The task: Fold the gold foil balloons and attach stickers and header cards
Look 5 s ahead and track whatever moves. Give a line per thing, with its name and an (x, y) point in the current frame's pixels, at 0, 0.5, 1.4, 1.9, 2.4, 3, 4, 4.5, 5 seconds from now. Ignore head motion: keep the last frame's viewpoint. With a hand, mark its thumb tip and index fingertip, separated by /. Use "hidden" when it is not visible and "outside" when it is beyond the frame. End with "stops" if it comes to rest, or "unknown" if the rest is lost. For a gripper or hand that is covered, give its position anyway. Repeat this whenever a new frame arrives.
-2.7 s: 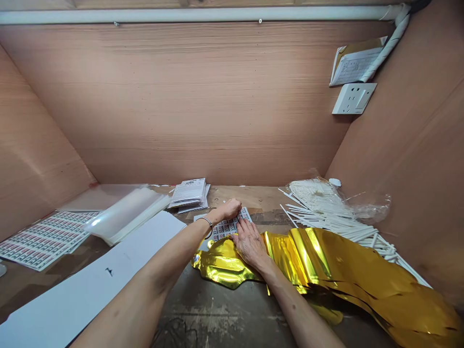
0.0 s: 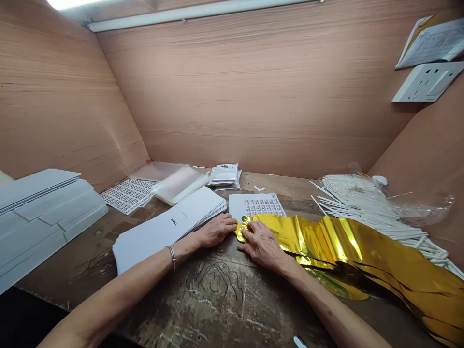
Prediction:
gold foil balloons: (337, 247) (341, 246) (343, 248) (350, 250) (350, 250) (350, 250) (350, 250) (350, 250) (339, 247)
small printed sticker: hidden hidden hidden (270, 193) (274, 194) (273, 193) (264, 177) (238, 217) (243, 220)
left hand: (232, 231)/(239, 233) (235, 229)/(240, 222) (238, 228)/(233, 230) (268, 196)/(267, 199) (269, 195)/(269, 198) (269, 194)/(269, 197) (262, 180)/(263, 184) (236, 216)/(236, 221) (240, 233)/(238, 235)
right hand: (240, 247)/(242, 235) (245, 229)/(251, 236) unknown

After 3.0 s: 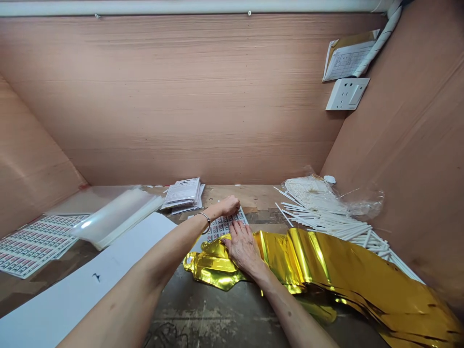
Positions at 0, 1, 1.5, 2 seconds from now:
gold foil balloons: (315, 263) (315, 263) (315, 263) (304, 262)
small printed sticker: (239, 208) (226, 192) (191, 252) (200, 252)
left hand: (234, 209)/(235, 213) (223, 195)/(226, 199) (189, 250)/(191, 255) (196, 271)/(196, 273)
right hand: (224, 239)/(229, 225) (224, 239)/(229, 225) (226, 238)/(230, 228) (211, 261)/(208, 244)

